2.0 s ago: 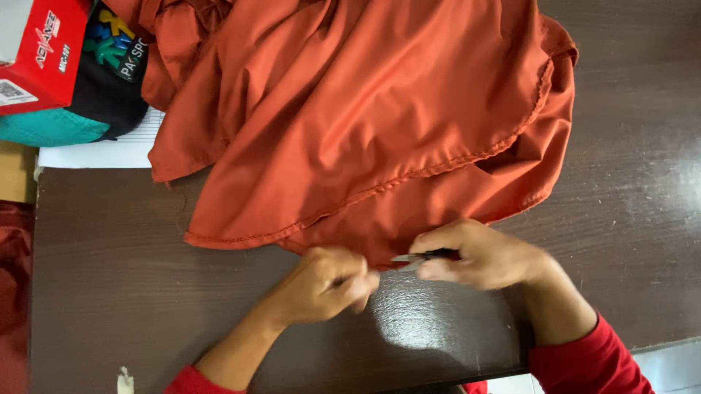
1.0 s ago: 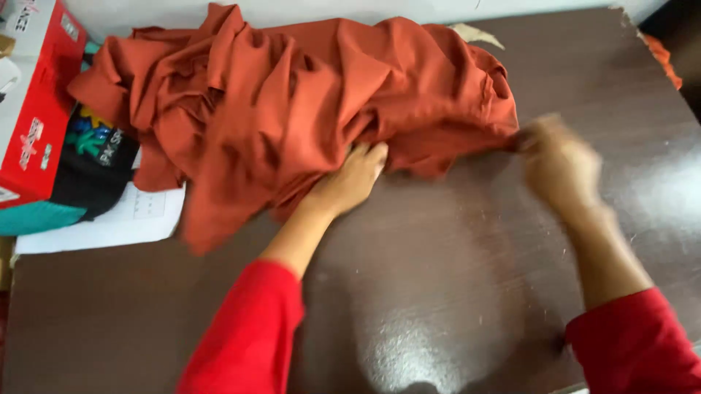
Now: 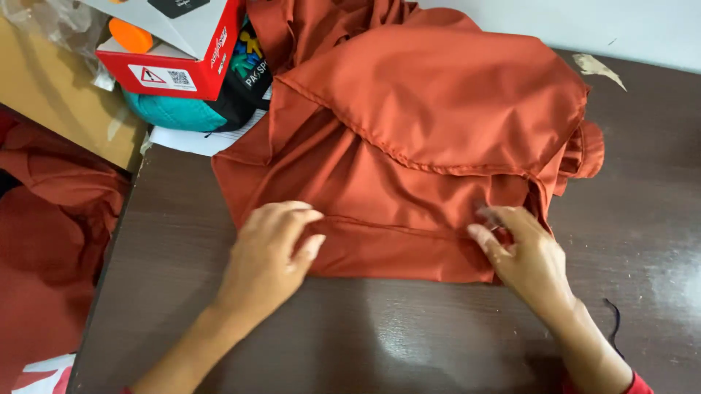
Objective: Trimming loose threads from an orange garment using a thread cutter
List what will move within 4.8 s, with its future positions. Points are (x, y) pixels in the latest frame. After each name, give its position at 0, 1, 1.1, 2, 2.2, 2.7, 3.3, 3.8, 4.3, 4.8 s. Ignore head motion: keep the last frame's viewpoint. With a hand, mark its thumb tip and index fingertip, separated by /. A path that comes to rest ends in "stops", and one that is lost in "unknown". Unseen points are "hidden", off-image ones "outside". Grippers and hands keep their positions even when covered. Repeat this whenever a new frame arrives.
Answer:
orange garment: (400, 148) (412, 140) (411, 135) (402, 140) (406, 155) (384, 149) (377, 144) (375, 142) (379, 145) (382, 145)
red and black thread cutter: (493, 223) (555, 232) (557, 208) (572, 206) (525, 186) (480, 231) (430, 319) (473, 246) (464, 248) (464, 250)
left hand: (320, 234)/(320, 214) (357, 212)/(367, 192) (390, 224)/(399, 191) (505, 192)/(516, 192) (463, 232)/(468, 225) (438, 244)/(441, 237) (429, 228)/(429, 231) (424, 229)/(428, 225) (431, 234)/(433, 229) (434, 237)/(436, 234)
right hand: (473, 234)/(475, 219) (531, 227)/(529, 225) (523, 215)/(534, 210) (549, 214)/(546, 206) (502, 193)/(501, 182) (450, 244)/(452, 224) (436, 318)/(419, 312) (462, 254)/(460, 242) (452, 256)/(454, 248) (454, 258)/(457, 251)

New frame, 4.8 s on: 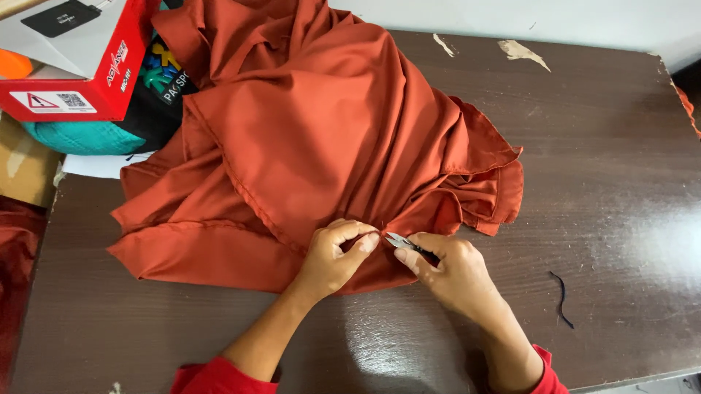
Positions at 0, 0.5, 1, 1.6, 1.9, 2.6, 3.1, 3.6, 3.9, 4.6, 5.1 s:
red and black thread cutter: (410, 246) (405, 245) (405, 245) (410, 244) (400, 254) (437, 244) (433, 229) (443, 226) (411, 259) (415, 246) (412, 248)
left hand: (377, 237)/(379, 234) (377, 237)/(379, 234) (376, 237)/(379, 235) (377, 238)/(381, 237) (376, 245)/(386, 244) (377, 236)/(380, 226) (386, 250)/(388, 238) (374, 237)/(377, 228) (355, 221)/(362, 211) (370, 244)/(385, 225) (366, 234)/(374, 215)
right hand: (400, 256)/(404, 248) (398, 254)/(403, 243) (400, 257)/(407, 243) (405, 255)/(410, 241) (392, 260)/(386, 235) (409, 251)/(408, 250) (410, 230)/(407, 230) (416, 222)/(413, 227) (382, 259)/(377, 252) (386, 248)/(392, 256) (403, 254)/(397, 244)

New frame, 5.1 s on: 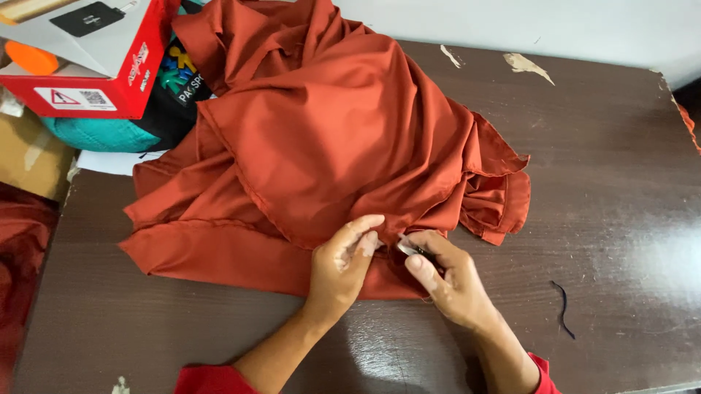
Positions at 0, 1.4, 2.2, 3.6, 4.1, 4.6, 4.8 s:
red and black thread cutter: (417, 253) (418, 284) hidden (410, 260) (443, 248) (450, 242) (440, 243)
left hand: (372, 238)/(380, 220) (370, 247)/(388, 223) (373, 236)/(380, 217) (376, 253)/(389, 218) (381, 241)/(386, 239) (394, 256)/(400, 249) (386, 247)/(393, 245)
right hand: (408, 258)/(402, 249) (400, 282)/(409, 277) (414, 302)/(438, 320) (397, 268)/(413, 245) (419, 245)/(416, 238) (424, 240)/(420, 233) (418, 247)/(421, 229)

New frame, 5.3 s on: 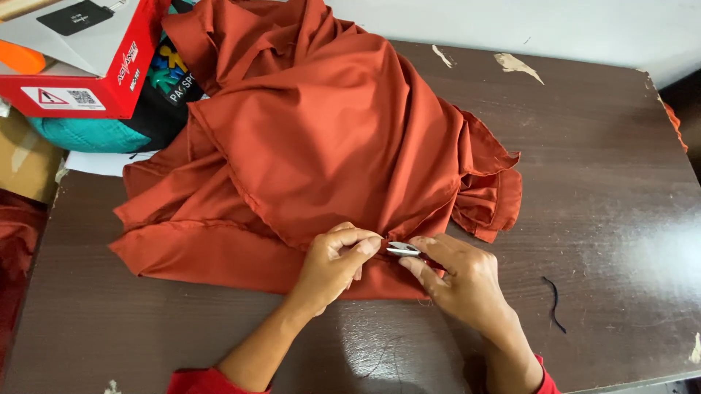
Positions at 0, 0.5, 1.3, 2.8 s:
red and black thread cutter: (410, 251) (429, 245) (424, 236) (419, 264)
left hand: (376, 241)/(385, 244) (364, 233)/(371, 236) (374, 239)/(381, 238) (350, 227)/(360, 230)
right hand: (405, 262)/(412, 247) (428, 254)/(424, 231) (409, 239)/(406, 228) (398, 280)/(409, 258)

